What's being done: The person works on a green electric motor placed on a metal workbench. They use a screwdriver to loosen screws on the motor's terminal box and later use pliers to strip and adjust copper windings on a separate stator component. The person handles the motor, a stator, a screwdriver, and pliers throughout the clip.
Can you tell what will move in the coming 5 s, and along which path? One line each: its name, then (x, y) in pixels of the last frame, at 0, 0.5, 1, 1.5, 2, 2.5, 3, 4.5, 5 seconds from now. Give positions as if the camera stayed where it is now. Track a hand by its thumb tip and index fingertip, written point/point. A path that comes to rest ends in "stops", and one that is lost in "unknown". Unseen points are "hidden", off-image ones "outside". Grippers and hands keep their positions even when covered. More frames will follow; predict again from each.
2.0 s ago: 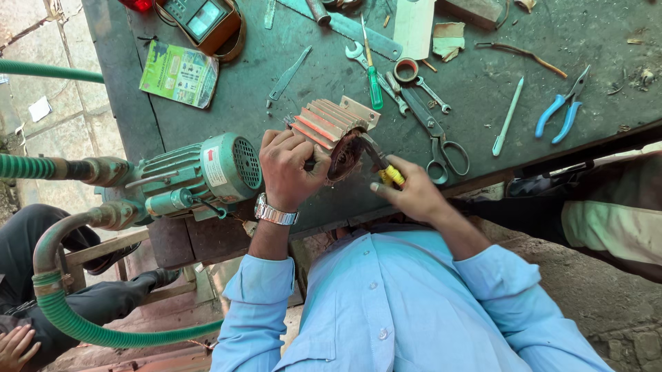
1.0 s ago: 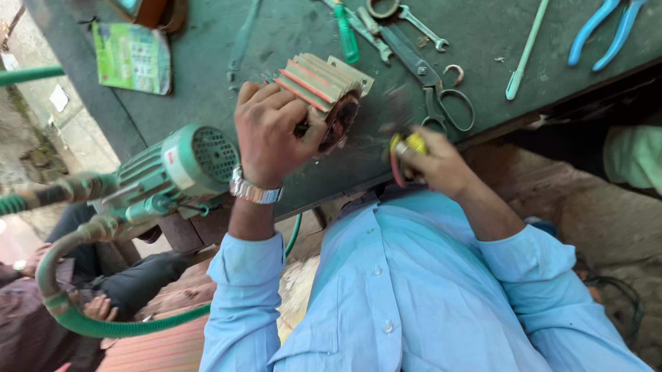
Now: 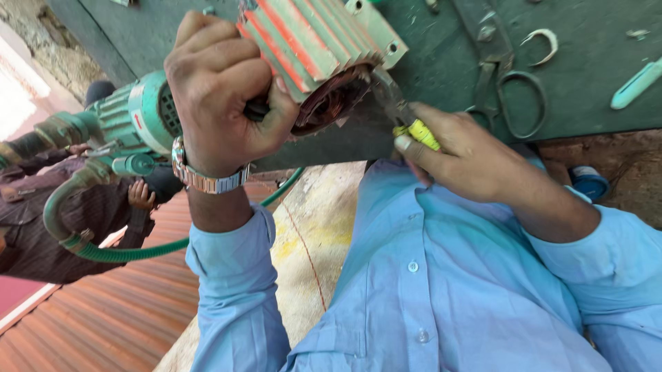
finned motor stator with copper windings: (319, 60) (315, 69) (316, 85) (344, 104) (363, 115) (383, 115) (321, 76) (293, 90) (302, 88)
pliers with red and yellow handles: (414, 129) (396, 146) (463, 144) (416, 171) (395, 169) (404, 173) (427, 147) (372, 126) (371, 131)
left hand: (287, 88)/(253, 97) (286, 91)/(256, 100) (270, 66)/(234, 95) (293, 92)/(268, 112) (320, 101)/(288, 125) (350, 116)/(332, 129) (251, 28)/(222, 57) (271, 53)/(250, 53) (274, 47)/(253, 46)
right hand: (398, 146)/(402, 135) (369, 160)/(378, 154) (441, 151)/(425, 103) (405, 196)/(383, 156) (408, 203)/(359, 166) (406, 195)/(385, 188) (381, 153)/(406, 137) (362, 149)/(374, 122) (358, 151)/(365, 125)

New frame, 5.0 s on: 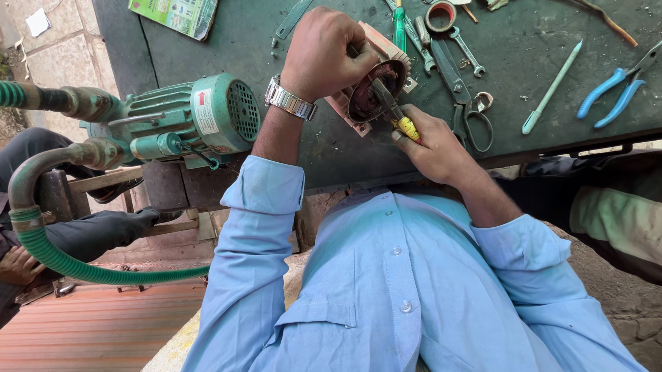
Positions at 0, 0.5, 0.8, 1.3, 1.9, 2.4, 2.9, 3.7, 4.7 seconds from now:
right hand: (394, 136)/(398, 122) (393, 139)/(403, 126) (409, 143)/(416, 136) (405, 147)/(403, 122) (396, 147)/(400, 143) (397, 141)/(388, 130) (384, 137)/(384, 120) (370, 139)/(373, 137) (398, 139)/(388, 125)

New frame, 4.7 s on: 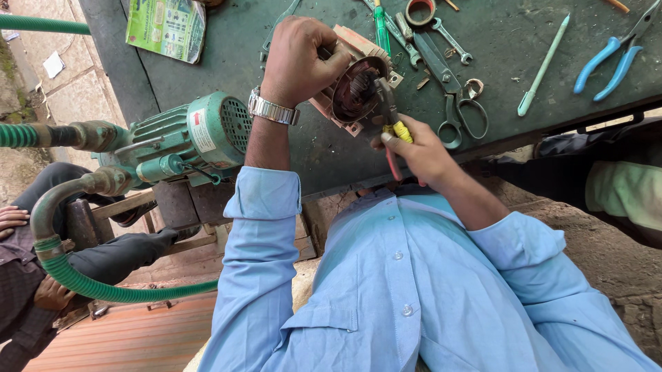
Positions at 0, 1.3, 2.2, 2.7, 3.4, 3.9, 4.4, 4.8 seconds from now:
pliers with red and yellow handles: (396, 130) (433, 98) (440, 104) (433, 99) (445, 122) (434, 101) (436, 99) (455, 103)
left hand: (340, 51)/(328, 52) (362, 78)/(347, 82) (354, 76)/(338, 82) (353, 73)/(335, 78) (348, 71)/(327, 75) (348, 72)/(329, 75) (350, 75)/(331, 78) (342, 72)/(322, 73)
right hand: (384, 136)/(374, 123) (410, 123)/(418, 126) (412, 127)/(419, 133) (411, 125)/(413, 122) (422, 151)/(411, 137) (413, 128)/(409, 111) (413, 124)/(407, 102) (430, 126)/(431, 99)

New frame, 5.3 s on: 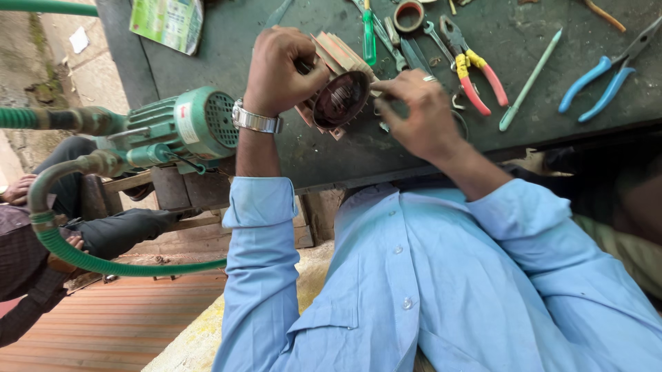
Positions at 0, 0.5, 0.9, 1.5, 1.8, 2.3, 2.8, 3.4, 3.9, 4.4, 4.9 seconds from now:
left hand: (321, 65)/(303, 67) (322, 61)/(299, 66) (334, 63)/(315, 63) (344, 68)/(325, 77) (340, 64)/(327, 68) (337, 61)/(322, 65) (337, 63)/(320, 61) (339, 70)/(321, 67) (329, 62)/(317, 59) (326, 58)/(313, 55) (326, 56)/(317, 52)
right hand: (377, 105)/(376, 86) (361, 90)/(362, 79) (373, 80)/(375, 73) (381, 72)/(383, 62) (373, 69)/(375, 60) (368, 78)/(368, 61) (366, 81)/(367, 68) (368, 77)/(366, 63) (361, 82)/(370, 70) (397, 76)/(400, 67) (349, 76)/(354, 67)

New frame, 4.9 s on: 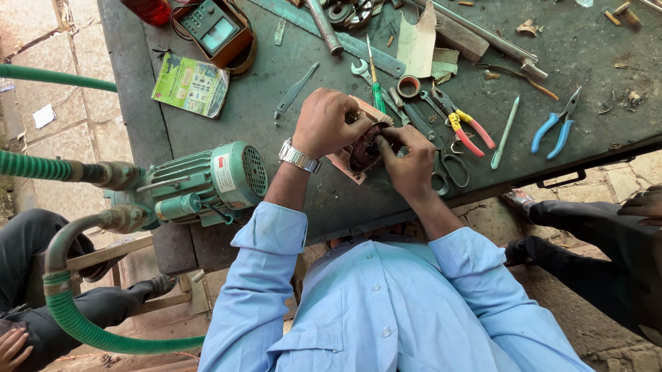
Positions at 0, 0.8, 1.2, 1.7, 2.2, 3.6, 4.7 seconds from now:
finned motor stator with copper windings: (361, 142) (362, 142) (363, 142) (365, 142) (364, 143) (377, 146) (370, 139)
left hand: (364, 121)/(354, 119) (364, 120)/(353, 119) (364, 120)/(351, 119) (365, 121)/(351, 120) (365, 121)/(354, 122) (387, 140)/(372, 144) (389, 144)/(380, 121)
right hand: (378, 138)/(382, 131) (380, 139)/(382, 129) (381, 136)/(385, 131) (391, 149)/(391, 130) (380, 144)/(382, 134) (380, 141)/(398, 123) (439, 141)/(459, 112)

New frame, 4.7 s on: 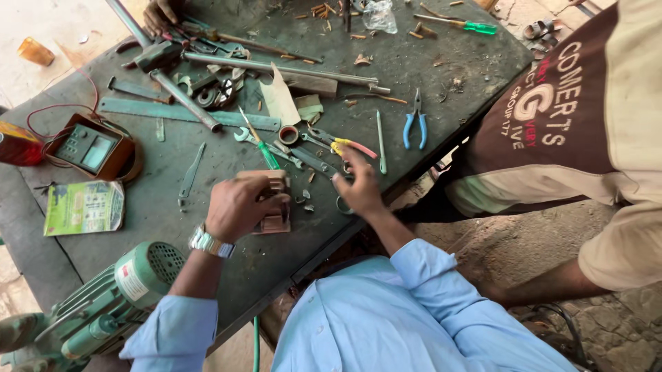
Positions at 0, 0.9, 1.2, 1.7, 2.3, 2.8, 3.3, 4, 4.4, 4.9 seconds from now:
finned motor stator with copper windings: (267, 202) (250, 209) (254, 207) (237, 207) (240, 206) (241, 204) (238, 206) (231, 210) (232, 208) (238, 206)
left hand: (286, 199)/(271, 183) (229, 239)/(239, 228) (270, 209)/(258, 205) (196, 177)/(195, 187) (201, 174)/(203, 184) (203, 175)/(204, 183) (200, 176)/(200, 184) (201, 175)/(198, 188) (202, 174)/(205, 185) (205, 175)/(213, 185)
right hand: (336, 178)/(340, 149) (334, 199)/(326, 184) (335, 202)/(327, 190) (337, 201)/(331, 192) (330, 199)/(324, 189) (252, 241)/(244, 216) (270, 213)/(266, 211) (250, 196)/(240, 185) (255, 196)/(244, 183) (258, 194)/(257, 189)

